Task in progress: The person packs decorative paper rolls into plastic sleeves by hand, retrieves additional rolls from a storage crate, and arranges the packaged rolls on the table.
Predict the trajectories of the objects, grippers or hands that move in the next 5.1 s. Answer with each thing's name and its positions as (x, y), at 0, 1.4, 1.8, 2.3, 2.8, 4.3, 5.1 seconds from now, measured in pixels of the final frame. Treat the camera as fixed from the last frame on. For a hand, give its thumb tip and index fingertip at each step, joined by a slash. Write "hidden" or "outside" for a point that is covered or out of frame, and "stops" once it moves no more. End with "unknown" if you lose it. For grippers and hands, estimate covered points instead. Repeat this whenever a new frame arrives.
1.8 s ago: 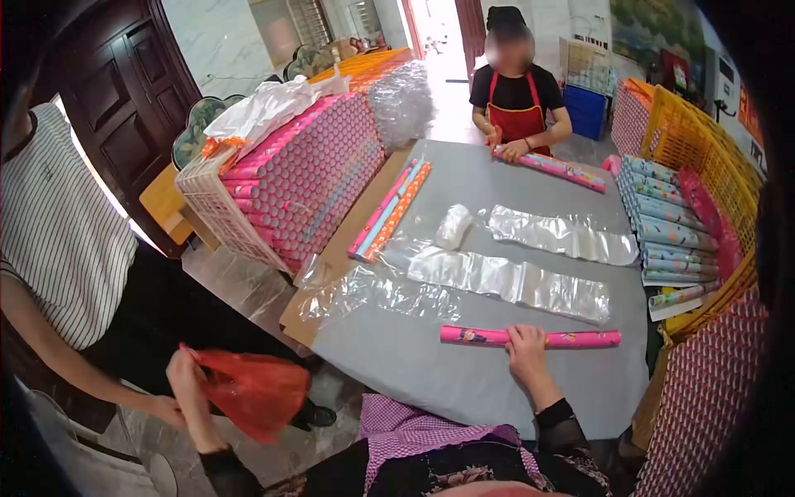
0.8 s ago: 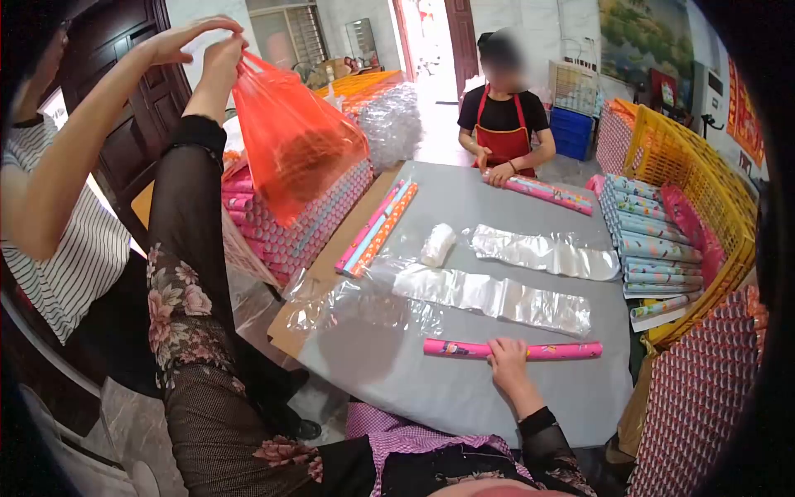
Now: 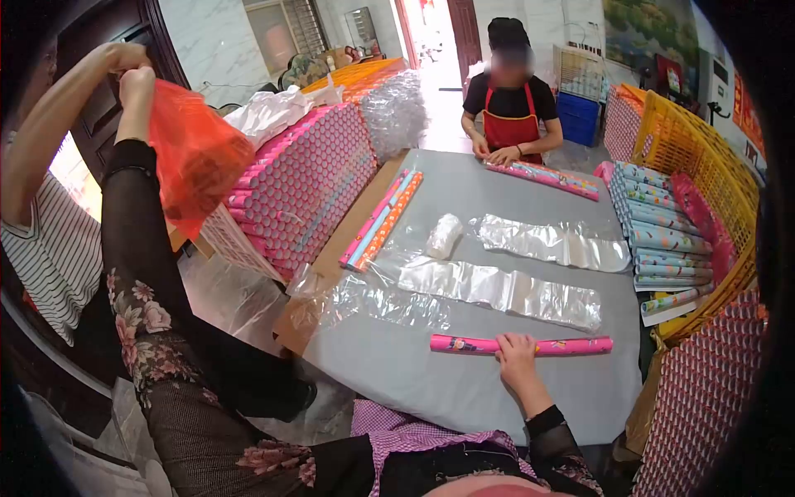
left hand: (147, 60)/(141, 70) (337, 85)/(349, 75) (350, 87)/(358, 77) (357, 86)/(358, 82) (364, 99)/(370, 90) (422, 161)/(429, 153) (450, 234)/(456, 223)

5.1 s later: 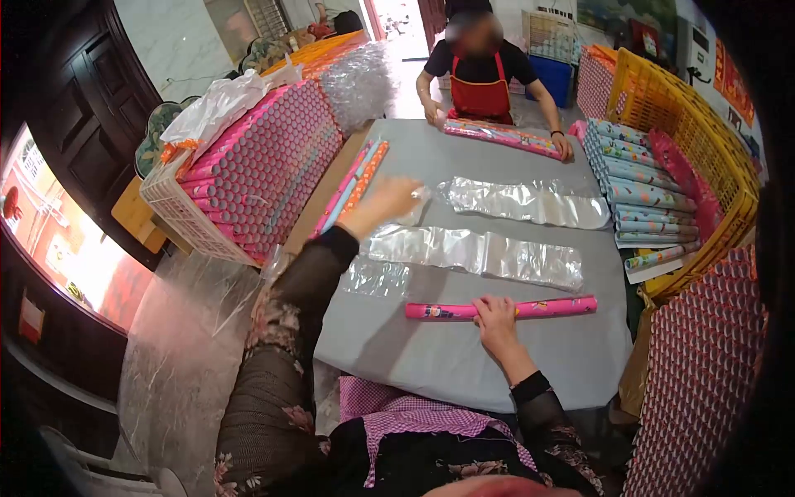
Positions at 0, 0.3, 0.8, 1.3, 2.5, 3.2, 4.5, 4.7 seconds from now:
pink patterned paper roll: (502, 309) (501, 310) (500, 310) (496, 308) (507, 311) (516, 315) (501, 307) (452, 303)
light blue patterned paper roll: (661, 257) (661, 257) (661, 257) (661, 257) (661, 257) (656, 260) (676, 246) (596, 311)
left hand: (415, 199)/(420, 188) (401, 293)/(405, 280) (396, 315)/(395, 305) (410, 300)/(411, 287) (419, 313)/(422, 302) (418, 311)/(420, 303) (422, 307)/(423, 300) (424, 304)/(424, 297)
right hand: (476, 318)/(476, 302) (476, 318)/(475, 303) (477, 318)/(476, 303) (477, 313)/(476, 299) (497, 311)/(498, 289) (639, 267)/(632, 251) (753, 273)/(749, 251) (692, 322)/(687, 306)

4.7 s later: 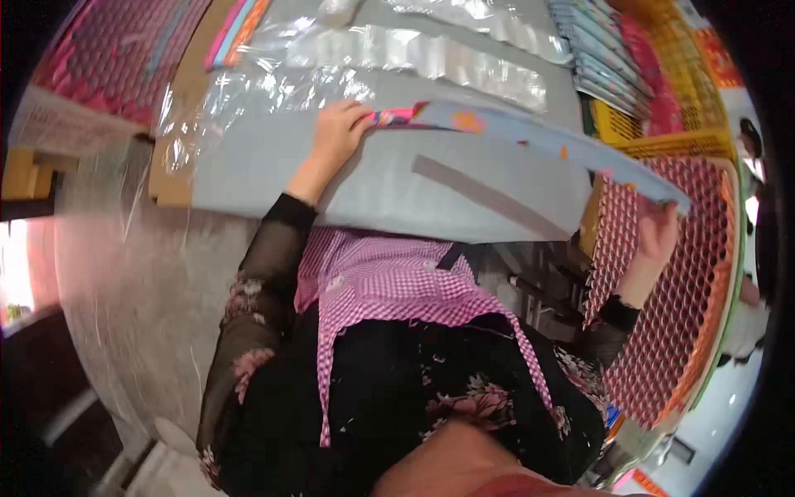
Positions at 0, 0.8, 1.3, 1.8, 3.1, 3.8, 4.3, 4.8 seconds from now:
pink patterned paper roll: (407, 117) (457, 120) (453, 120) (462, 124) (465, 128) (461, 125) (461, 122) (472, 123)
light blue patterned paper roll: (559, 145) (460, 149) (461, 152) (467, 147) (450, 144) (454, 142) (456, 140) (465, 139)
left hand: (369, 119)/(368, 111) (359, 126)/(363, 114) (343, 133)/(368, 117) (365, 156)/(376, 123) (362, 151)/(372, 124) (361, 149)/(370, 123) (365, 157)/(372, 123) (363, 158)/(369, 125)
right hand: (673, 203)/(666, 185) (557, 150)/(548, 147) (555, 146)/(550, 147) (544, 153)/(544, 145) (525, 159)/(532, 135) (506, 156)/(508, 136) stops

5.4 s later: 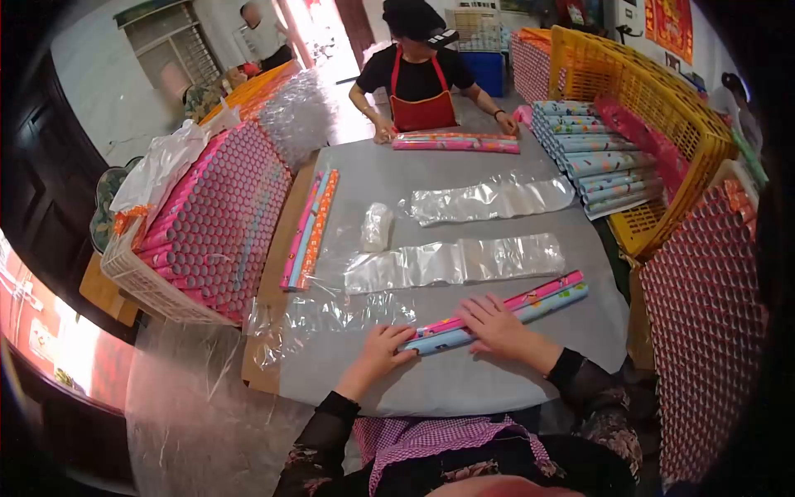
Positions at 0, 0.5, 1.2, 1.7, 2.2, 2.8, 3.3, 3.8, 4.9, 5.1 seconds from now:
pink patterned paper roll: (499, 307) (487, 313) (482, 314) (504, 308) (503, 307) (501, 306) (491, 310) (481, 315) stops
light blue patterned paper roll: (502, 322) (482, 329) (479, 330) (504, 323) (503, 321) (501, 321) (490, 325) (481, 329) stops
orange dotted paper roll: hidden hidden hidden hidden (756, 248) (754, 270) (736, 248) (632, 285) (495, 339) (494, 341)
left hand: (414, 355)/(413, 332) (406, 355)/(407, 335) (412, 353)/(412, 332) (411, 353)/(410, 331) (411, 354)/(411, 331) (409, 351)/(410, 329) (413, 350)/(412, 329) (413, 351)/(413, 329) (413, 363)/(413, 330) (413, 375)/(413, 330)
right hand: (473, 349)/(461, 313) (733, 296)/(743, 187) (696, 250)/(724, 166) (738, 262)/(757, 234) unknown

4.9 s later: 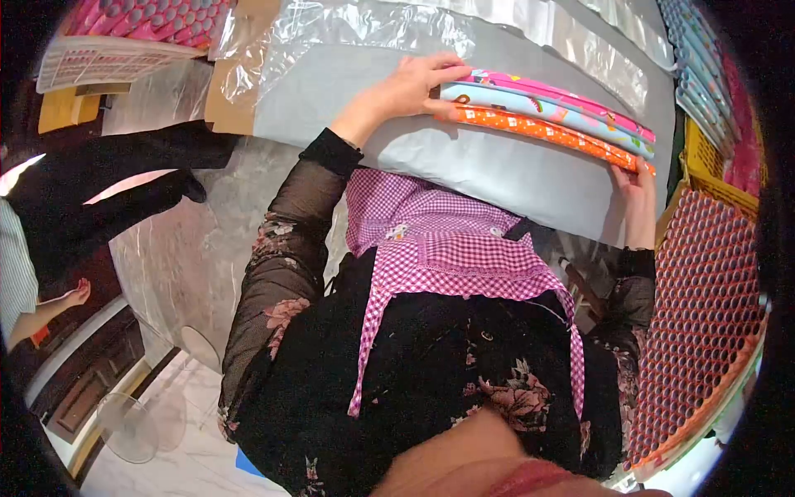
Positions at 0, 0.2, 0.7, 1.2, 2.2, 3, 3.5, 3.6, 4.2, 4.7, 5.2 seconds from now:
pink patterned paper roll: (563, 98) (563, 99) (562, 96) (566, 96) (548, 103) (563, 104) (560, 102) (561, 101) (546, 95) (539, 93) (539, 92)
orange dotted paper roll: (549, 132) (548, 133) (543, 130) (553, 128) (530, 127) (553, 135) (553, 132) (553, 132) (543, 127) (537, 125) (535, 125)
left hand: (454, 113)/(467, 70) (450, 130)/(470, 71) (455, 119)/(469, 76) (454, 114)/(467, 73) unknown
right hand: (638, 156)/(631, 151) (637, 154)/(631, 150) (639, 153)/(626, 168) (495, 136)/(495, 60) (493, 123)/(495, 72) (494, 129)/(496, 74) (495, 129)/(495, 73) (495, 129)/(495, 73) (495, 120)/(489, 68) stops

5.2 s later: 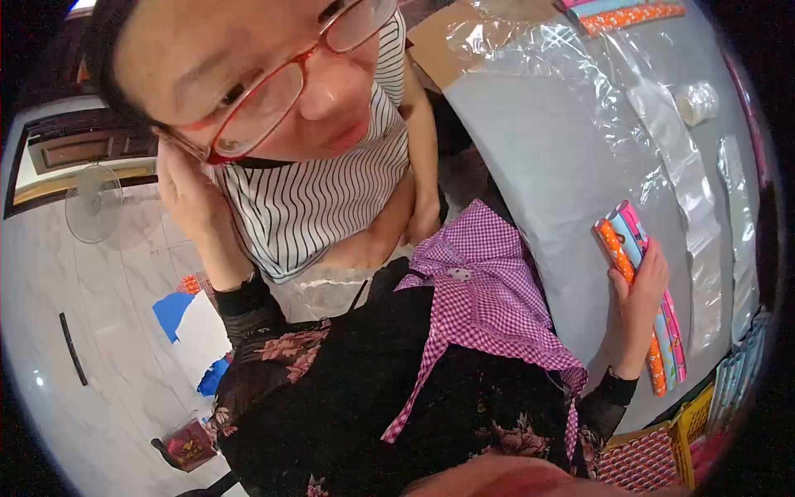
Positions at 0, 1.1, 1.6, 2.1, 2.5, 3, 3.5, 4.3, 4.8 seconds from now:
pink patterned paper roll: (663, 290) (663, 294) (663, 291) (663, 290) (662, 292) (656, 282) (650, 281) (652, 290) (654, 298)
light blue patterned paper roll: (653, 302) (653, 304) (654, 300) (654, 300) (653, 301) (648, 296) (641, 289) (641, 300) (644, 305)
left hand: (179, 142)/(187, 119) (483, 213)/(489, 154) (501, 230)/(511, 201) (574, 247)/(587, 232) (603, 215)/(615, 193) (608, 218)/(617, 198) (595, 199)/(602, 189) (605, 206)/(595, 204) (610, 193)/(614, 182)
right hand: (619, 271)/(653, 236) (619, 273)/(653, 239) (620, 273)/(653, 239) (620, 271)/(651, 240) (618, 271)/(649, 239) (610, 267)/(642, 232) (604, 267)/(635, 231) (601, 270)/(637, 236) (606, 271)/(636, 242)

